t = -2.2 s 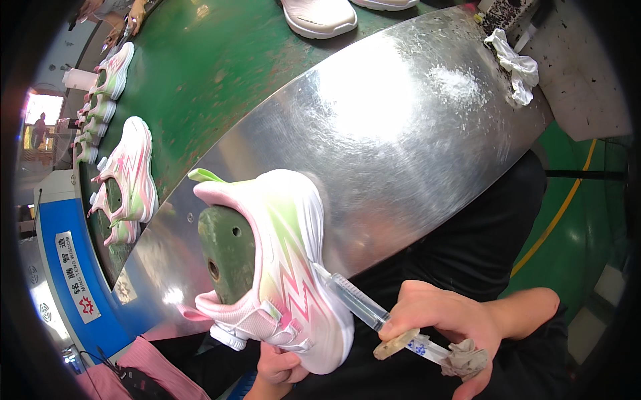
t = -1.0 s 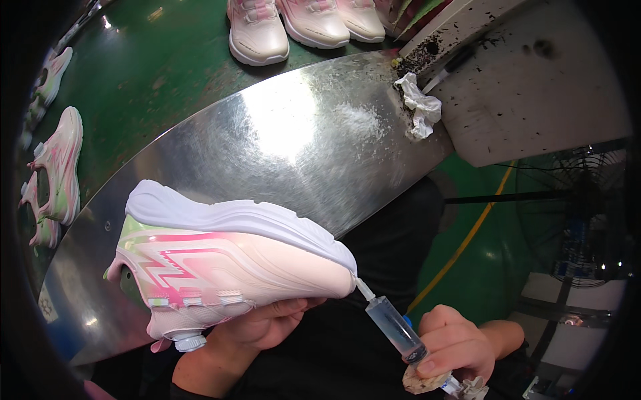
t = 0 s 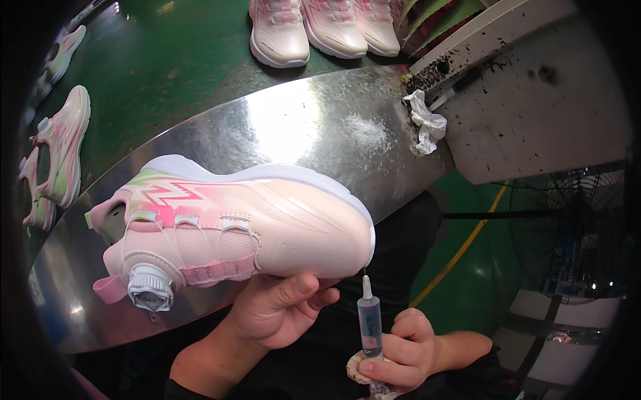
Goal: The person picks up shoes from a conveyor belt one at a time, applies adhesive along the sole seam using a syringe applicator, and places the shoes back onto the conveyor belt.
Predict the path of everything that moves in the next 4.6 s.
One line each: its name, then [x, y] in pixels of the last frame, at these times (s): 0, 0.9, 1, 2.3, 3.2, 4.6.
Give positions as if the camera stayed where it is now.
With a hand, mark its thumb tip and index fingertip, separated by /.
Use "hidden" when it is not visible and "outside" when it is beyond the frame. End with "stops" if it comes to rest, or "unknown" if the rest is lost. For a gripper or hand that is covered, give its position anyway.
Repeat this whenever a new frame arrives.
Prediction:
pink and green sneaker: [232, 230] [178, 280] [167, 268] [186, 235] [175, 247] [176, 251]
adhesive syringe: [372, 340] [405, 253] [387, 231] [396, 250] [351, 286] [382, 175]
left hand: [305, 278]/[321, 247] [203, 374]/[208, 308] [134, 349]/[125, 296] [102, 165]/[138, 148] [91, 172]/[124, 154] [108, 290]/[122, 263]
right hand: outside/[362, 364] [376, 338]/[407, 263] [367, 304]/[385, 228] [493, 294]/[411, 237] [470, 285]/[357, 272] [358, 251]/[383, 164]

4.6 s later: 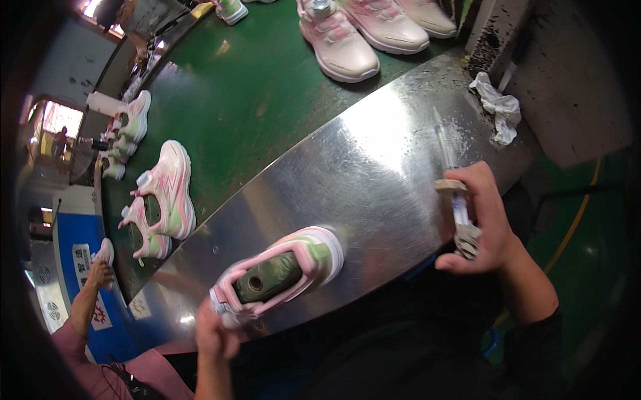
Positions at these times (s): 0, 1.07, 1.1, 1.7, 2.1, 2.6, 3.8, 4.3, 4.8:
pink and green sneaker: [278, 275] [307, 70] stops
pink and green sneaker: [168, 190] [168, 190] [168, 190] [168, 190] [168, 190] [187, 196] [227, 277] [216, 318] [227, 320]
adhesive syringe: [453, 188] [448, 172] [449, 173] [442, 168] [452, 160] [456, 164] [475, 215] [303, 358] [286, 354]
left hand: [218, 309]/[232, 286] outside outside outside [170, 252]/[160, 242] [176, 227]/[161, 212] [198, 256]/[192, 201] [231, 323]/[192, 261] [243, 332]/[199, 271]
right hand: [435, 267]/[453, 176] [428, 233]/[446, 158] [428, 234]/[446, 159] [427, 227]/[441, 153] [433, 228]/[451, 151] [430, 225]/[453, 155] [538, 318]/[482, 187] unknown

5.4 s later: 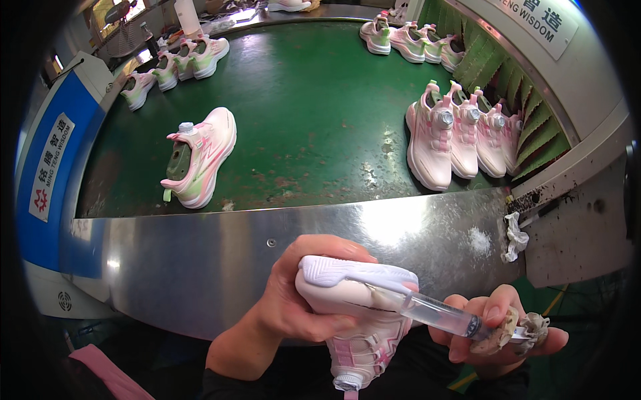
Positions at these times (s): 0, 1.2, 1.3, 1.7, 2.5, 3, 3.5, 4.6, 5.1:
pink and green sneaker: [359, 312] [373, 273] [374, 273] [363, 279] [386, 277] [374, 282] [320, 299] [334, 325] [373, 323]
adhesive syringe: [466, 324] [440, 322] [441, 327] [440, 345] [443, 346] [438, 341] [426, 335] [447, 388] [478, 395]
left hand: [353, 323]/[361, 256] [296, 249]/[330, 207] [290, 242]/[324, 205] [269, 223]/[294, 199] [283, 204]/[309, 199] [271, 209]/[301, 209] [247, 331]/[235, 293] [350, 393]/[359, 350] [412, 366]/[415, 327]
right hand: [566, 329]/[495, 319] [518, 344]/[453, 321] [518, 350]/[455, 326] [509, 366]/[453, 344] [503, 370]/[454, 348] [494, 372]/[447, 344] [469, 384]/[427, 336] outside/[448, 387] unknown

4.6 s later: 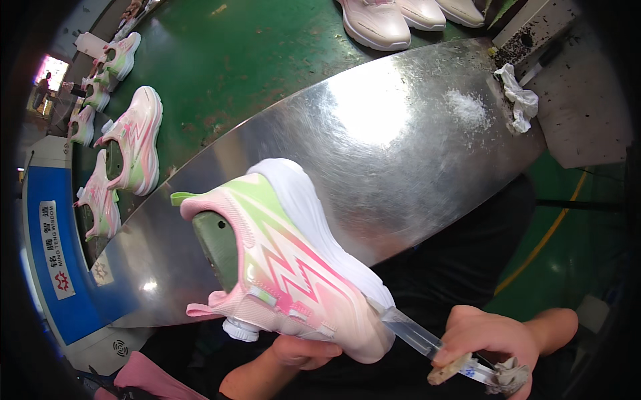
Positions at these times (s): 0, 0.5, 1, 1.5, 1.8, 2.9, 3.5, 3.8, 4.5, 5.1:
pink and green sneaker: [285, 265] [316, 255] [334, 251] [335, 229] [335, 222] [239, 256] [249, 243] [251, 240] [258, 235] [266, 230]
adhesive syringe: [441, 352] [495, 357] [488, 345] [455, 334] [452, 331] [473, 204] [480, 178] [509, 158] [514, 218] [447, 256]
left hand: [331, 348]/[337, 288] [389, 312]/[395, 246] [407, 284]/[401, 204] [404, 275]/[416, 242] [404, 268]/[428, 234] [141, 242]/[161, 204] [153, 193]/[188, 173] [159, 191]/[194, 172] [159, 187]/[196, 169] [173, 172]/[180, 188]

